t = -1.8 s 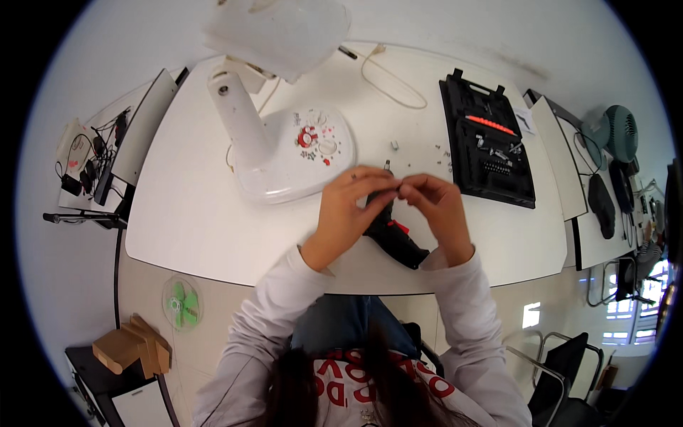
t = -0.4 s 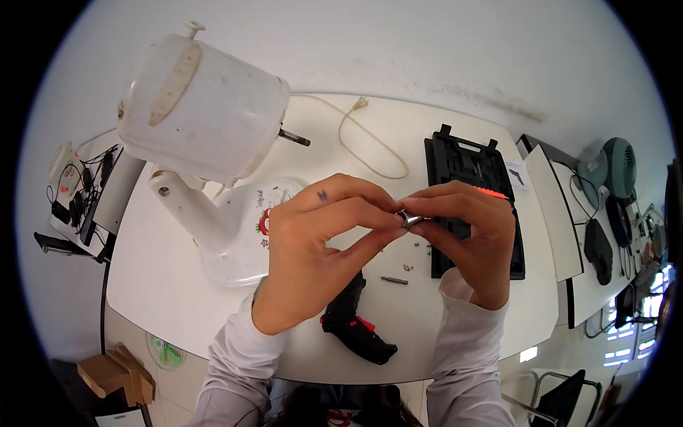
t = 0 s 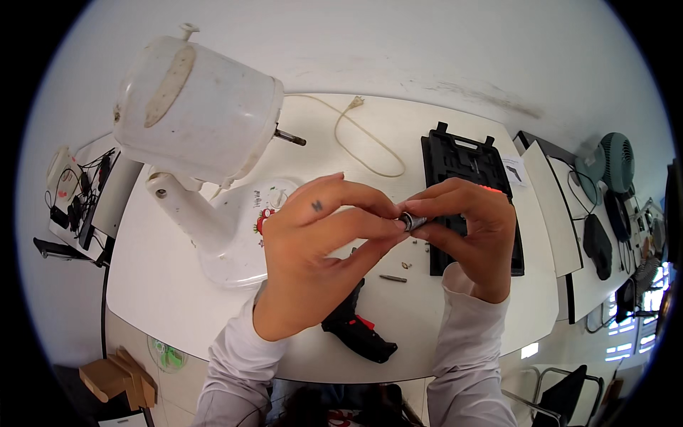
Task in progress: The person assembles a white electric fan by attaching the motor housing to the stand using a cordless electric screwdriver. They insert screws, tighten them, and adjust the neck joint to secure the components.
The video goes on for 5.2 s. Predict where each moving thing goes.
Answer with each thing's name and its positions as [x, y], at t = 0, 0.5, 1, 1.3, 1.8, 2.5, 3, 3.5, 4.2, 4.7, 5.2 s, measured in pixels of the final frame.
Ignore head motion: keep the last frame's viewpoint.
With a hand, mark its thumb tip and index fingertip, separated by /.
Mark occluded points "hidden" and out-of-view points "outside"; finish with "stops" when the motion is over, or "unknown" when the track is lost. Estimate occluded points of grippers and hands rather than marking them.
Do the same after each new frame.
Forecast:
metal hex nut: [404, 221] [416, 242] [421, 253] [415, 242] [383, 222] [403, 252] [417, 273] [402, 245] [398, 257] [400, 244] [400, 229]
chrome socket: [415, 221] [423, 239] [426, 251] [442, 210] [485, 221] hidden hidden hidden hidden hidden hidden
chrome socket: hidden hidden hidden hidden hidden [463, 206] [443, 212] [412, 236] [406, 252] [407, 238] [405, 226]
left hand: [390, 233]/[394, 230] [396, 249]/[400, 258] [404, 257]/[401, 269] [385, 249]/[398, 254] [355, 223]/[369, 224] [344, 232]/[360, 216] [393, 273]/[410, 250] [386, 252]/[399, 221] [392, 279]/[388, 252] [376, 251]/[382, 238] [386, 246]/[389, 216]
right hand: [412, 234]/[411, 205] [424, 249]/[423, 226] [430, 258]/[425, 240] [451, 217]/[450, 192] [491, 225]/[493, 219] [471, 215]/[470, 206] [447, 221]/[461, 189] [407, 245]/[428, 207] [406, 259]/[425, 218] [406, 249]/[429, 217] [404, 240]/[435, 220]

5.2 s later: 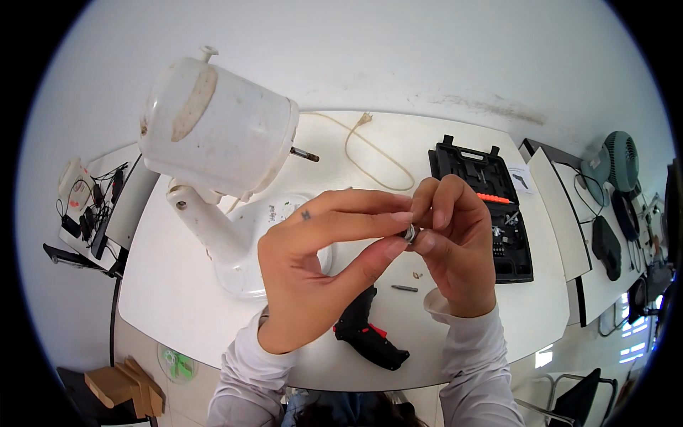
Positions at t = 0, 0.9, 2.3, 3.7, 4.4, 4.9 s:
metal hex nut: [407, 234] [414, 252] [422, 274] [423, 287] [425, 280] [426, 280]
chrome socket: [412, 232] [421, 251] [429, 271] [431, 284] [431, 276] [433, 275]
left hand: [395, 251]/[397, 222] [397, 267]/[403, 242] [409, 292]/[398, 270] [404, 309]/[397, 283] [401, 297]/[399, 275] [401, 287]/[403, 270]
right hand: [412, 245]/[439, 225] [412, 256]/[448, 243] [414, 275]/[448, 284] [407, 284]/[447, 297] [412, 280]/[450, 296] [415, 279]/[450, 291]

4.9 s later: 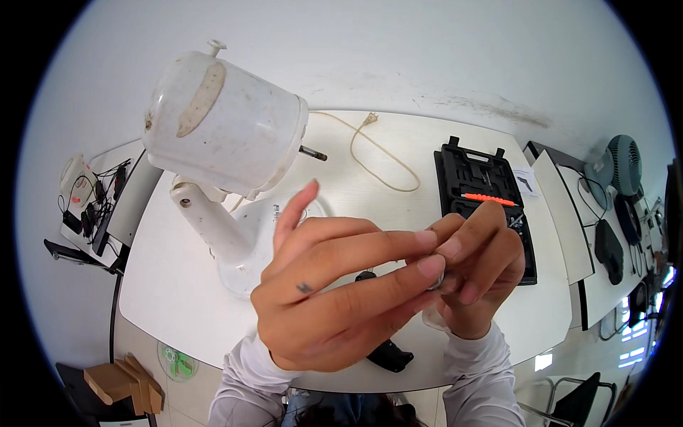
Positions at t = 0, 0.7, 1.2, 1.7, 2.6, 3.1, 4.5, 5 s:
metal hex nut: [435, 282] [401, 255] [367, 267] [353, 246] [407, 263] [442, 265] [447, 274] [455, 270]
chrome socket: [442, 276] [408, 248] [515, 212] hidden hidden hidden hidden hidden
chrome socket: hidden hidden hidden hidden [493, 204] [443, 248] [453, 273] [459, 267]
left hand: [409, 289]/[413, 272] [398, 273]/[380, 249] [368, 267]/[360, 251] [350, 253]/[355, 228] [390, 260]/[403, 250] [432, 272]/[437, 254] [436, 286]/[449, 266] [436, 280]/[455, 262]
right hand: [424, 281]/[459, 294] [407, 261]/[430, 265] [519, 213]/[522, 193] [482, 217]/[480, 210] [501, 213]/[497, 197] [446, 254]/[428, 232] [440, 274]/[459, 254] [441, 268]/[462, 250]

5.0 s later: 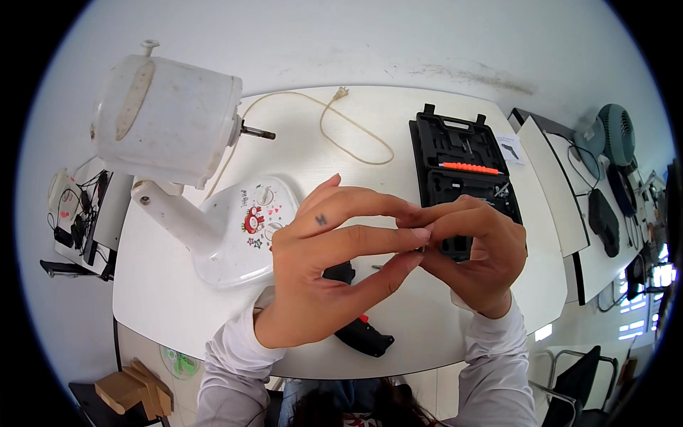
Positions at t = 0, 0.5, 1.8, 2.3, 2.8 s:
chrome socket: [425, 246] [423, 235] [422, 254] [418, 223] [416, 192]
left hand: [399, 261]/[416, 240] [390, 248]/[408, 232] [410, 271]/[420, 236] [353, 198]/[407, 181] [348, 184]/[356, 175]
right hand: [405, 246]/[426, 225] [409, 241]/[425, 219] [405, 261]/[427, 237] [421, 237]/[422, 213] [421, 199]/[411, 184]

